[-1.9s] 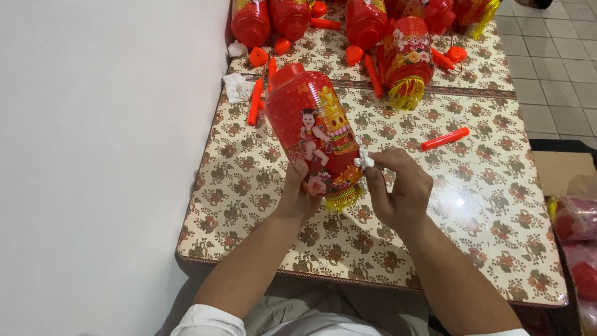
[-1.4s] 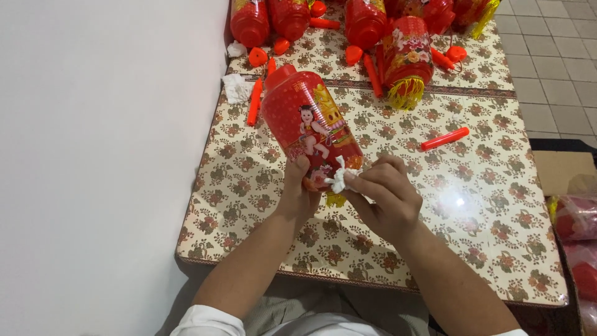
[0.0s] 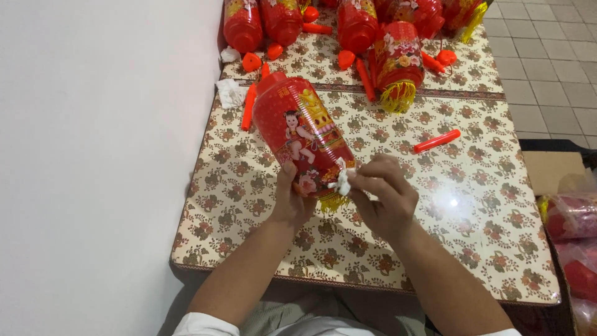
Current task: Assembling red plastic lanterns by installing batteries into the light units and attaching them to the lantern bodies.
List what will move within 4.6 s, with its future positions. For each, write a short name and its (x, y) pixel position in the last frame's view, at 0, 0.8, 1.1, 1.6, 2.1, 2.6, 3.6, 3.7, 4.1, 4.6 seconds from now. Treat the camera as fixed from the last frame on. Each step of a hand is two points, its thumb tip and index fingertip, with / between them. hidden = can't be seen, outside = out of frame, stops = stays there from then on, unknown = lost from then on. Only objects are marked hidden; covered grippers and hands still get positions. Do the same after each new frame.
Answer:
small white tissue wad: (342, 179) (353, 167) (350, 168) (337, 178) (353, 155) (355, 157) (340, 181) (354, 166) (340, 179) (347, 174)
left hand: (288, 160)/(310, 136) (278, 153)/(301, 127) (285, 155)/(305, 129) (288, 160)/(308, 138) (274, 157)/(293, 128) (284, 157)/(296, 125) (295, 162)/(296, 132) (295, 161)/(296, 130) (302, 163)/(301, 136) (296, 159)/(297, 133)
right hand: (348, 184)/(347, 178) (353, 169)/(358, 165) (348, 184)/(354, 169) (345, 185)/(344, 174) (352, 165)/(349, 159) (357, 160)/(355, 156) (348, 185)/(348, 183) (356, 174)/(357, 173) (349, 183)/(346, 183) (351, 181)/(353, 176)

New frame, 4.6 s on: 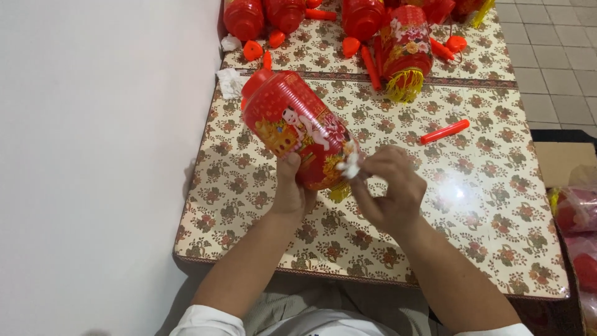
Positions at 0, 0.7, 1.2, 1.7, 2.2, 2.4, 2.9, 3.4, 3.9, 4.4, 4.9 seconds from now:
red plastic lantern with yellow tassel: (298, 130) (307, 131) (312, 141) (293, 130) (291, 129) (300, 132) (307, 134) (306, 130) (299, 131) stops
small white tissue wad: (350, 166) (353, 166) (354, 180) (342, 173) (354, 160) (358, 160) (353, 168) (347, 169) (359, 155) (342, 172) (344, 170)
left hand: (297, 151)/(299, 123) (285, 148)/(309, 121) (283, 141)/(315, 112) (255, 137)/(288, 115) (266, 145)/(292, 115) (279, 148)/(297, 114) (299, 153)/(298, 118) (285, 153)/(303, 123) (259, 142)/(299, 118) (272, 143)/(303, 123) (273, 146)/(304, 123)
right hand: (354, 173)/(356, 167) (364, 174)/(359, 171) (364, 187)/(357, 181) (352, 168)/(342, 172) (373, 153)/(359, 155) (361, 166)/(363, 157) (365, 170)/(357, 162) (360, 174)/(355, 171) (362, 160)/(360, 157) (358, 170)/(345, 175) (354, 174)/(346, 175)

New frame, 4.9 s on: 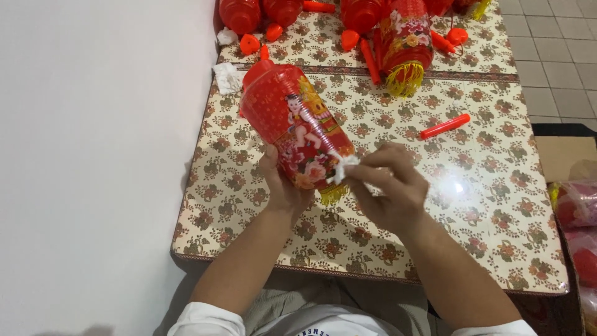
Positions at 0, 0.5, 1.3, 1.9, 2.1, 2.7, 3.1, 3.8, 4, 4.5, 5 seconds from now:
red plastic lantern with yellow tassel: (298, 126) (299, 126) (278, 137) (289, 147) (282, 142) (277, 139) (322, 190) (312, 242) (298, 283) (300, 226) (256, 192)
small white tissue wad: (343, 166) (343, 171) (376, 156) (333, 201) (352, 200) (330, 197) (392, 175) hidden hidden hidden hidden
orange-red handle tube: hidden hidden hidden hidden hidden hidden (263, 138) (261, 137) (278, 165) (350, 241) (394, 192)
orange-red conical handle cap: hidden hidden hidden hidden hidden hidden (254, 163) (264, 161) (292, 187) (354, 257) (378, 191)
orange-red heart-shaped piece on cord: hidden hidden hidden hidden hidden hidden (257, 179) (292, 173) (315, 203) (367, 227) (334, 190)
left hand: (271, 142)/(302, 118) (269, 140)/(305, 115) (239, 148)/(268, 123) (250, 160)/(281, 131) (262, 161)/(276, 134) (268, 165)/(251, 135) (339, 208)/(321, 173) (306, 243)/(302, 213) (293, 319)/(308, 241) (290, 264)/(291, 187) (256, 223)/(250, 163)
right hand: (354, 170)/(346, 172) (351, 174)/(348, 174) (383, 159)/(386, 160) (342, 202)/(341, 209) (369, 209)/(363, 216) (342, 203)/(337, 202) (404, 173)/(394, 158) (367, 191)/(352, 163) (352, 189)/(332, 169) (340, 231)/(326, 229) (385, 206)/(396, 211)

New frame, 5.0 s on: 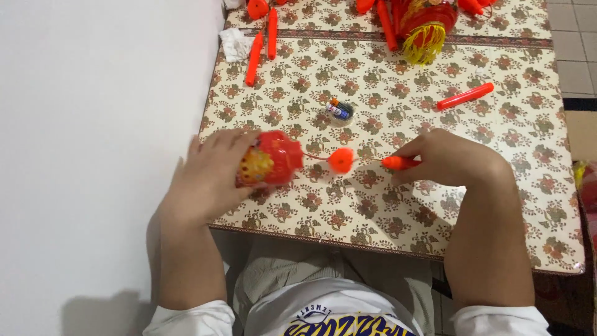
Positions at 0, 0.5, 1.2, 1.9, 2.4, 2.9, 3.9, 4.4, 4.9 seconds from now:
red plastic lantern with yellow tassel: (261, 161) (238, 151) stops
orange-red handle tube: (405, 163) (382, 159) (362, 159) (363, 157) (369, 153) (361, 153) (361, 155) (364, 154) (371, 155)
orange-red conical handle cap: (388, 162) (368, 157) hidden hidden hidden hidden hidden hidden hidden
orange-red heart-shaped piece on cord: (341, 161) (326, 149) (303, 131) stops
left hand: (262, 193)/(255, 131) (388, 168)/(378, 154) (351, 143)/(340, 155) (349, 141)/(340, 151) (353, 140)/(343, 149) stops
right hand: (395, 179)/(406, 184) (375, 172)/(372, 169) (361, 149)/(372, 176) (360, 147)/(357, 161) (358, 159)/(358, 154) (366, 148)/(353, 149) (366, 148)/(358, 159) (361, 156)/(362, 159) (358, 171)/(360, 160)

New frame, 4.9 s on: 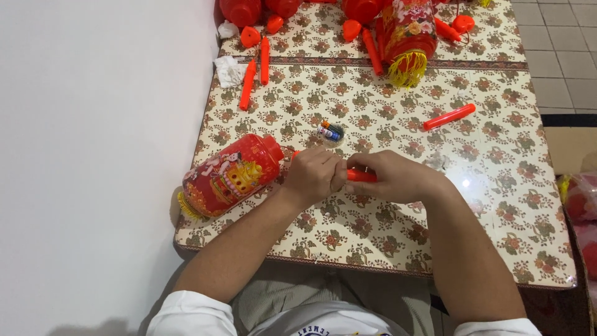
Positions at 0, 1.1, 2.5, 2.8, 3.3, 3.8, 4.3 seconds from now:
orange-red handle tube: (361, 175) (362, 175) (364, 172) (351, 174) (362, 169) (379, 157) (377, 158)
orange-red conical handle cap: hidden hidden hidden hidden hidden (344, 188) (331, 194)
left hand: (344, 161)/(336, 170) (344, 160)/(334, 172) (344, 160)/(334, 169) (345, 159)/(333, 171) (340, 157)/(331, 167) (352, 161)/(343, 159) (322, 144)/(333, 130)
right hand: (350, 191)/(351, 180) (348, 186)/(350, 184) (355, 183)/(352, 170) (354, 175)/(347, 174) (351, 176)/(343, 167) (380, 168)/(372, 152) (379, 170)/(369, 155)

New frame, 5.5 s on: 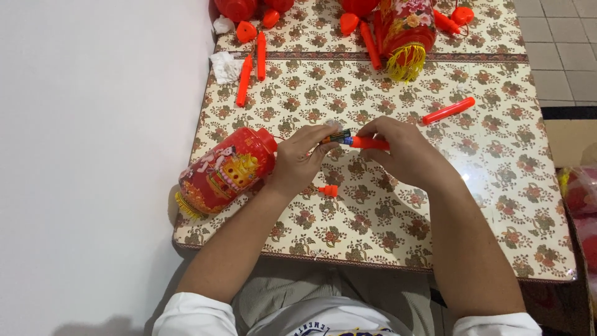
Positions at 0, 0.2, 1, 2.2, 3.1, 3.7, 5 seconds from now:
orange-red handle tube: (370, 143) (368, 145) (365, 151) (368, 146) (364, 147) (368, 165) (363, 155)
orange-red conical handle cap: (329, 190) (329, 190) (329, 190) (329, 190) (329, 190) (330, 182) (336, 152)
dark green and orange battery: (336, 136) (335, 140) (330, 137) (325, 135) (345, 146) (352, 164) hidden
left hand: (334, 142)/(336, 126) (327, 143)/(340, 132) (336, 144)/(333, 128) (331, 139)/(329, 126) (333, 152)/(336, 134) (335, 195)/(335, 183) (340, 159)/(343, 147)
right hand: (365, 157)/(362, 137) (363, 160)/(360, 141) (357, 163)/(352, 145) (360, 158)/(352, 140) (358, 160)/(352, 142) (367, 180)/(360, 163) (354, 171)/(354, 147)

